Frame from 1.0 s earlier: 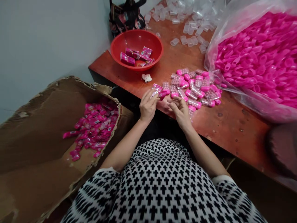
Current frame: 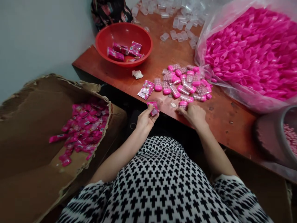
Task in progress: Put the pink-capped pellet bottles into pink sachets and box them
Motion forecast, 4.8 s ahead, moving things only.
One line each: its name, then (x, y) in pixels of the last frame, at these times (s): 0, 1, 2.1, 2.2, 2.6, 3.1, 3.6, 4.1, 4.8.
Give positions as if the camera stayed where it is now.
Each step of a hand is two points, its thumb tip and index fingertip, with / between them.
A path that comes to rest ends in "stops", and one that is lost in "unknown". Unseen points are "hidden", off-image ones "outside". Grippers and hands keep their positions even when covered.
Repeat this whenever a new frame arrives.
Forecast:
pink sachet: (153, 108) (155, 103) (154, 107) (151, 106) hidden hidden hidden hidden hidden
pink-capped pellet bottle: (183, 105) (160, 113) (155, 111) (151, 111) hidden hidden hidden hidden hidden
pink sachet: hidden hidden hidden hidden (141, 94) (147, 91) (153, 108) (151, 109) (147, 106)
pink-capped pellet bottle: (187, 98) (187, 98) (187, 98) (187, 98) (187, 98) (187, 98) (187, 98) (187, 99) (165, 115)
left hand: (152, 104)/(152, 108) (160, 106)/(159, 108) (160, 113)/(162, 117) (154, 113)/(156, 116) (128, 90)/(128, 86) (147, 90)/(148, 86) (154, 109)/(155, 110) (153, 108)/(151, 112) (147, 104)/(148, 107)
right hand: (181, 108)/(189, 109) (159, 117)/(161, 117) (159, 115)/(164, 114) (158, 115)/(163, 114) (158, 112)/(160, 114) (160, 103)/(161, 103) (156, 108)/(158, 102) (185, 106)/(178, 105) (165, 116)/(166, 119)

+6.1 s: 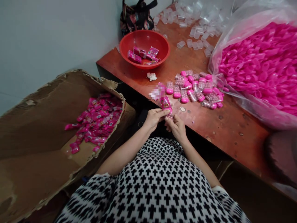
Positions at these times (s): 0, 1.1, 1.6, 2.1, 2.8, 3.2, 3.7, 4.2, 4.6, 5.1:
pink sachet: (166, 105) (163, 107) (105, 91) hidden hidden hidden hidden hidden hidden hidden
pink-capped pellet bottle: (168, 113) (165, 112) (105, 91) hidden hidden hidden hidden hidden hidden hidden
pink sachet: hidden hidden hidden (157, 91) (160, 108) (152, 106) (151, 103) (158, 100) (161, 99) (163, 101)
pink-capped pellet bottle: (170, 88) (170, 88) (170, 88) (170, 88) (170, 88) (170, 88) (162, 110) (163, 112) (164, 111) (165, 106)
left hand: (170, 111)/(169, 114) (168, 113)/(166, 116) (117, 93)/(129, 90) (158, 89)/(160, 88) (162, 108)/(161, 110) (153, 105)/(151, 109) (152, 100)/(152, 104) (162, 104)/(160, 105) (165, 106)/(163, 111) (168, 109)/(167, 112)
right hand: (167, 118)/(168, 119) (170, 117)/(170, 116) (166, 113)/(166, 117) (169, 109)/(169, 113) (167, 93)/(164, 92) (174, 87)/(173, 86) (161, 116)/(165, 116) (162, 116)/(165, 116) (164, 114)/(165, 115) (164, 114)/(167, 114)

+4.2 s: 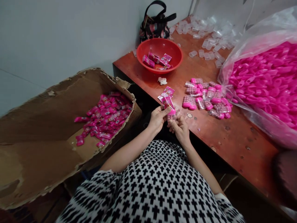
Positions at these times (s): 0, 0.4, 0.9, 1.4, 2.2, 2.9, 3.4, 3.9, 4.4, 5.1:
pink sachet: hidden hidden hidden hidden (164, 96) (167, 97) (171, 106) (169, 108) (162, 100) (160, 103)
pink-capped pellet bottle: (187, 102) (187, 102) (187, 102) (187, 102) (187, 102) (187, 102) (187, 102) (188, 102) (179, 90) (172, 112)
left hand: (172, 108)/(169, 108) (174, 110)/(172, 115) (177, 113)/(175, 116) (172, 115)/(170, 119) (166, 80)/(165, 79) (167, 95)/(170, 95) (170, 108)/(170, 108) (170, 109)/(168, 110) (163, 99)/(163, 103) (161, 99)/(160, 103)
right hand: (170, 120)/(172, 120) (172, 118)/(173, 119) (173, 118)/(175, 118) (171, 117)/(173, 116) (175, 116)/(174, 119) (176, 113)/(175, 117) (171, 107)/(173, 103) (189, 102)/(183, 101) (170, 94)/(173, 94) (169, 117)/(169, 118)

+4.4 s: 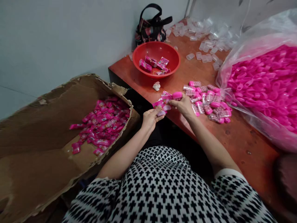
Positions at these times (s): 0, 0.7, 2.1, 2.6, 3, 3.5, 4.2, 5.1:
pink sachet: (160, 108) (158, 111) (173, 111) (176, 121) (166, 111) (170, 112) (145, 109) hidden
pink-capped pellet bottle: (178, 96) (171, 120) (174, 119) (172, 130) (169, 121) (172, 119) (146, 110) hidden
pink sachet: hidden hidden hidden hidden hidden hidden (163, 105) (171, 100)
left hand: (161, 106)/(161, 109) (159, 105)/(159, 109) (175, 115)/(172, 120) (178, 127)/(176, 131) (169, 115)/(169, 119) (171, 114)/(170, 116) (145, 113)/(151, 116) (172, 105)/(173, 101)
right hand: (168, 100)/(172, 99) (168, 125)/(169, 125) (169, 122)/(169, 123) (179, 113)/(177, 108) (178, 117)/(180, 112) (172, 124)/(173, 122) (163, 121)/(167, 121) (176, 103)/(179, 101)

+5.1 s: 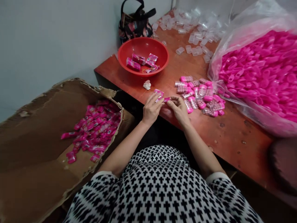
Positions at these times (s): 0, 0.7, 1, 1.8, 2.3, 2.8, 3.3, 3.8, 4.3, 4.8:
pink sachet: (162, 99) (163, 115) (157, 116) (158, 112) (160, 106) (163, 107) (161, 108) (158, 108) (94, 113) hidden
pink-capped pellet bottle: (188, 107) (188, 107) (187, 109) (167, 120) (165, 120) (167, 120) (165, 119) (162, 119) (96, 116) hidden
left hand: (164, 104)/(165, 99) (163, 115)/(162, 117) (159, 112)/(156, 116) (157, 108)/(157, 110) (164, 112)/(163, 111) (168, 113)/(167, 115) (166, 111)/(164, 115) (164, 115)/(164, 116) (114, 107)/(127, 101) (156, 98)/(159, 97)
right hand: (168, 102)/(171, 99) (173, 110)/(170, 108) (191, 106)/(182, 105) (170, 121)/(169, 117) (169, 121)/(168, 117) (169, 119)/(171, 117) (168, 120)/(169, 117) (166, 123)/(167, 118) (163, 118)/(164, 120) (167, 112)/(168, 115)

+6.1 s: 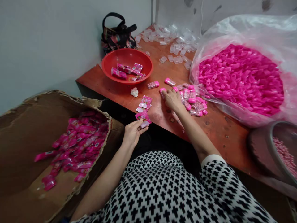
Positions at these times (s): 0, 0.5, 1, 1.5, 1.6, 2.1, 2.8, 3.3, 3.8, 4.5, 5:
pink sachet: (143, 118) (137, 114) (143, 114) (148, 109) (149, 108) (152, 107) (152, 109) (120, 115) hidden hidden hidden
pink-capped pellet bottle: (164, 94) (160, 96) (155, 121) (156, 120) (156, 120) (157, 117) (155, 116) (125, 116) hidden hidden hidden
pink sachet: hidden hidden hidden hidden hidden hidden hidden (142, 110) (145, 107) (148, 110) (147, 121)
left hand: (144, 119)/(144, 120) (139, 114)/(139, 117) (144, 110)/(145, 112) (153, 113)/(152, 114) (154, 114)/(154, 114) (157, 113)/(156, 117) (158, 115)/(157, 117) (123, 121)/(131, 122) (147, 103)/(147, 100) (149, 111)/(150, 114) (147, 115)/(146, 120)
right hand: (166, 95)/(164, 93) (159, 101)/(162, 101) (156, 126)/(158, 123) (156, 125)/(157, 123) (156, 125)/(157, 122) (157, 122)/(158, 121) (159, 123)/(160, 120) (146, 126)/(151, 123) (153, 118)/(155, 122) (149, 110)/(150, 105) (147, 81)/(152, 84)

